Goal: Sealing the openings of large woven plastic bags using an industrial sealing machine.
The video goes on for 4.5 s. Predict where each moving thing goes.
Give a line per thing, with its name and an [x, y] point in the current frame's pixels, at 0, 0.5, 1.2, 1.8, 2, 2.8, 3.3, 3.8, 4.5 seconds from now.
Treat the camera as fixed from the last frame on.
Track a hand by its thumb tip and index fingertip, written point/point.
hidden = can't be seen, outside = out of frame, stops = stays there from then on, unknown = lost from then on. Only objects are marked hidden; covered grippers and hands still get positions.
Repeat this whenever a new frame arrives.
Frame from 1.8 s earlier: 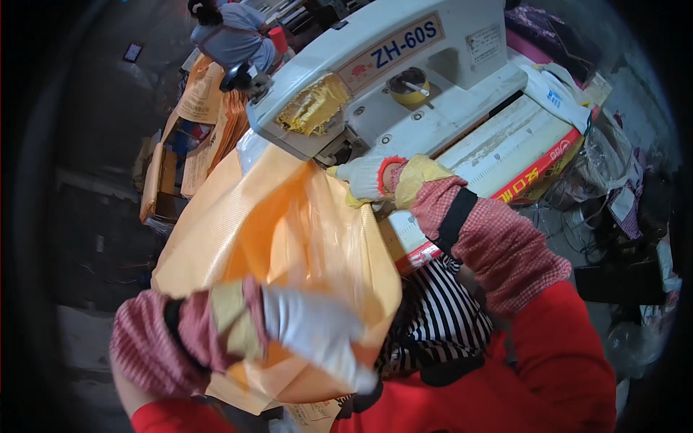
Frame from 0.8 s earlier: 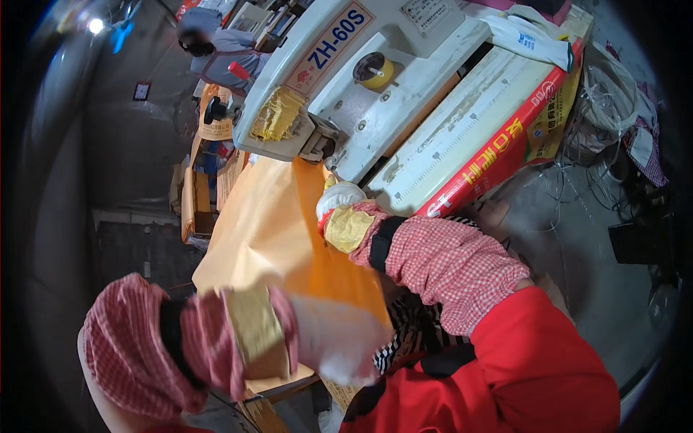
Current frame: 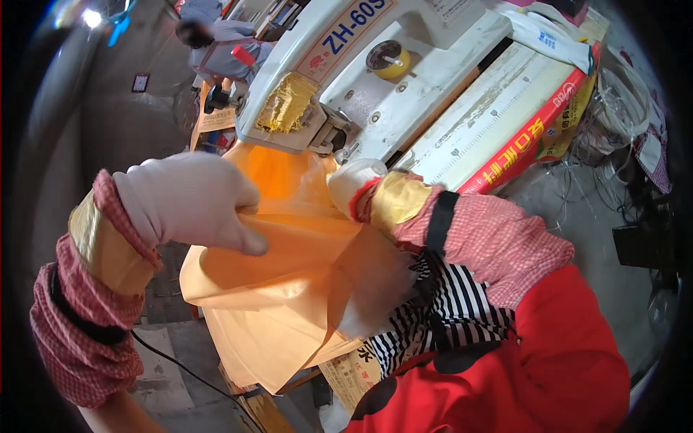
orange woven plastic bag: [279, 244] [281, 235] [281, 232] [268, 229] [277, 228] [278, 255] [263, 279] [269, 272] [274, 277]
left hand: [257, 247]/[232, 214] [279, 216]/[262, 220] [258, 206]/[269, 207] [260, 193]/[254, 195] [266, 204]/[264, 210] [414, 389]/[411, 375] [385, 388]/[378, 371] [403, 395]/[392, 383] [424, 387]/[408, 375]
right hand: [345, 188]/[348, 185] [350, 201]/[343, 192] [341, 212]/[342, 189] [303, 167]/[309, 163] [322, 188]/[326, 178] [357, 238]/[355, 227] [321, 212]/[319, 215] [379, 226]/[379, 227] [335, 201]/[343, 184]

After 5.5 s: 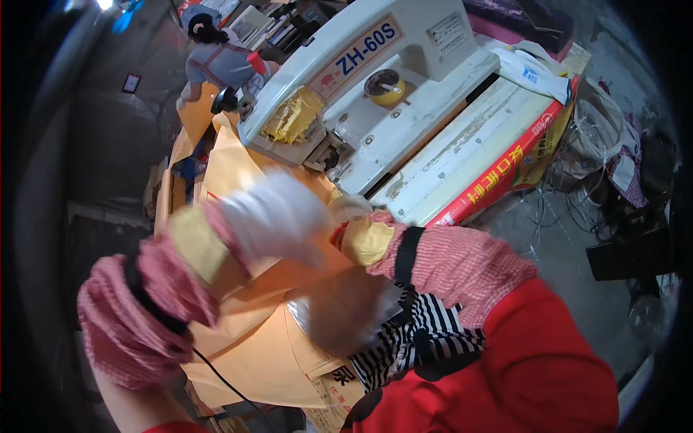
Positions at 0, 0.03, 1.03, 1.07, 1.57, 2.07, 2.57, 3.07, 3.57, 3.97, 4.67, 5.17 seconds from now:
orange woven plastic bag: [254, 276] [251, 261] [217, 225] [213, 227] [218, 226] [181, 290] [266, 323] [260, 336] [260, 351] [269, 377] [322, 408] [354, 400]
left hand: [311, 254]/[297, 235] [288, 235]/[272, 214] [264, 274]/[265, 271] [254, 291]/[255, 286] [214, 343]/[209, 331] [207, 363]/[194, 348] [214, 378]/[212, 379] [241, 286]/[231, 281] [279, 421]/[277, 419] outside outside [441, 426]/[440, 429]
right hand: [357, 197]/[360, 204] [366, 200]/[363, 206] [314, 216]/[313, 210] [312, 216]/[312, 213] [251, 136]/[260, 136] [338, 149]/[340, 144] [296, 275]/[277, 254] [333, 251]/[334, 240] [315, 300]/[307, 308] [283, 225]/[290, 228] [334, 340]/[335, 336] [344, 334]/[348, 331]

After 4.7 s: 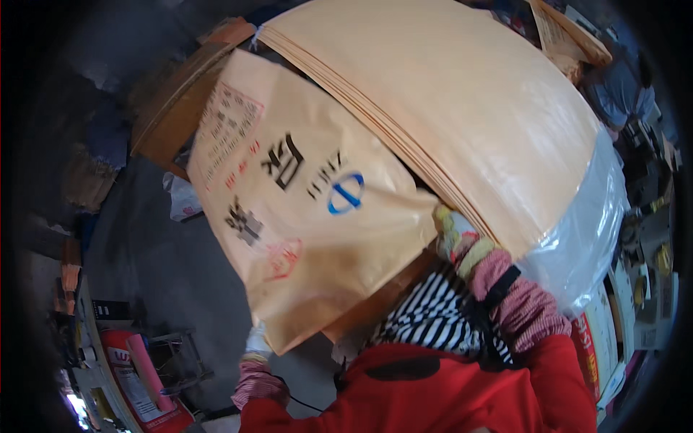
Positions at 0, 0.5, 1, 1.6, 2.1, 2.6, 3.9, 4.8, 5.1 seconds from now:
orange woven plastic bag: [292, 206] [307, 239] [309, 224] [323, 235] [303, 237] [306, 235] [313, 233] [361, 250] [361, 250]
left hand: [261, 320]/[268, 317] [290, 344]/[282, 343] [265, 239]/[266, 241] [325, 350]/[322, 350] [282, 301]/[282, 301] [296, 339]/[299, 338] [313, 327]/[308, 324] [389, 133]/[400, 128] [569, 162]/[565, 157]
right hand: [428, 221]/[430, 219] [410, 218]/[409, 219] [424, 230]/[422, 236] [426, 239]/[428, 240] [412, 241]/[414, 246] [414, 240]/[411, 244] [411, 262]/[409, 248] [567, 226]/[570, 212] [511, 269]/[509, 246]

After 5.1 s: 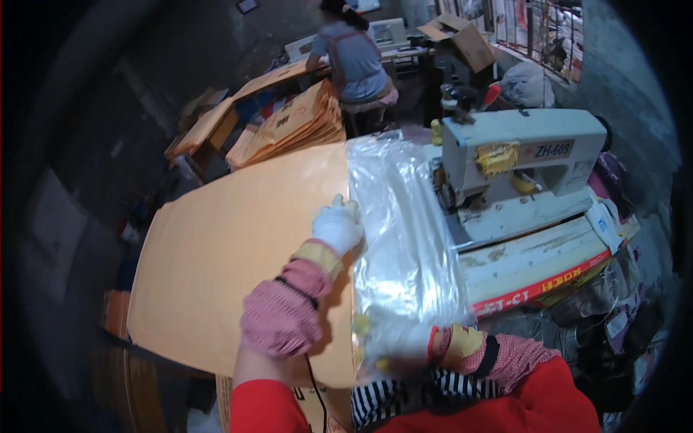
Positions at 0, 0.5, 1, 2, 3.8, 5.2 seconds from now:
orange woven plastic bag: [265, 254] [265, 261] [269, 261] [212, 265] [301, 279] [276, 255]
left hand: [355, 218]/[351, 216] [301, 170]/[309, 167] [302, 134]/[304, 141] [103, 126]/[109, 149] [396, 214]/[397, 212] [453, 326]/[481, 253]
right hand: [379, 362]/[361, 352] [377, 170]/[387, 164] [368, 166]/[369, 174] [314, 202]/[312, 199] [447, 243]/[447, 238] [439, 235]/[439, 234]

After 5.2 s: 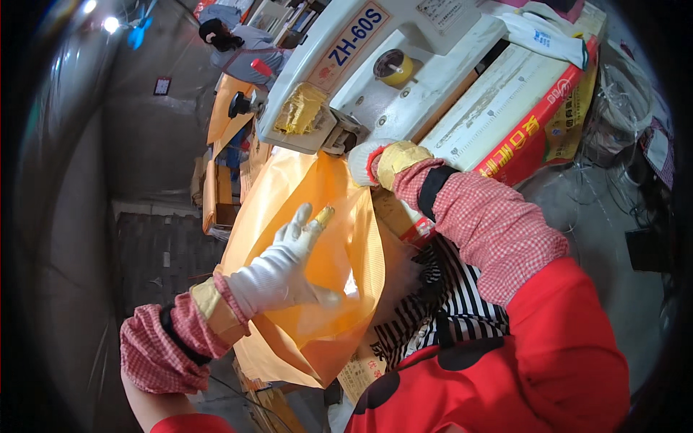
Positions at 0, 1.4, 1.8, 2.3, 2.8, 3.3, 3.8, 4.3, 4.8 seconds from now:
orange woven plastic bag: [303, 254] [296, 278] [298, 249] [302, 223] [299, 235] [284, 226] [276, 212] [231, 205] [163, 349]
left hand: [331, 285]/[325, 212] [353, 416]/[351, 405] [370, 392]/[370, 380] [335, 347]/[327, 336] [407, 366]/[397, 348] [393, 321]/[380, 310] [379, 286]/[377, 282] [290, 236]/[288, 233] [236, 379]/[263, 369]
right hand: [367, 176]/[369, 174] [349, 187]/[349, 181] [354, 197]/[362, 198] [369, 196]/[372, 199] [357, 212]/[366, 203] [377, 206]/[382, 203] [367, 189]/[369, 185] [324, 209]/[319, 194] [244, 378]/[245, 364]

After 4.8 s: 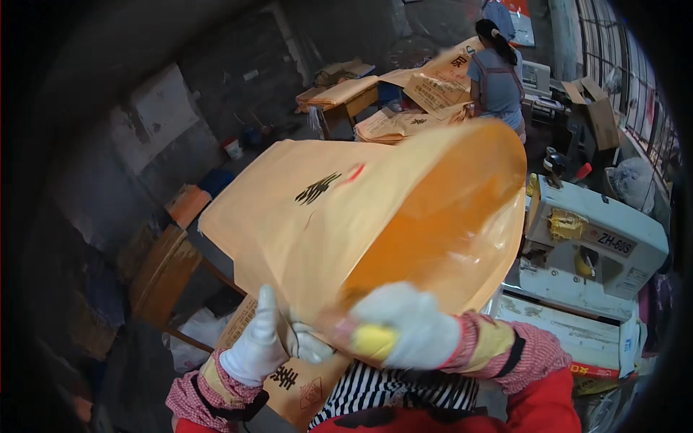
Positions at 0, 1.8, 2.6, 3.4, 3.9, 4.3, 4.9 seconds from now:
orange woven plastic bag: [363, 222] [258, 329] [276, 371] [311, 326] stops
orange woven plastic bag: [488, 399] [488, 399] [488, 399] [488, 399] [405, 157] [418, 160] [369, 182]
left hand: [283, 293]/[318, 313] [261, 423]/[259, 421] outside/[312, 432] [449, 203]/[447, 202] [431, 168]/[433, 167] [429, 142]/[428, 148] [402, 117]/[406, 126]
right hand: [348, 335]/[353, 316] [314, 322]/[298, 315] [356, 357]/[355, 355] [442, 259]/[442, 253] [459, 187]/[463, 188] [479, 195]/[483, 197] [387, 300]/[385, 299]

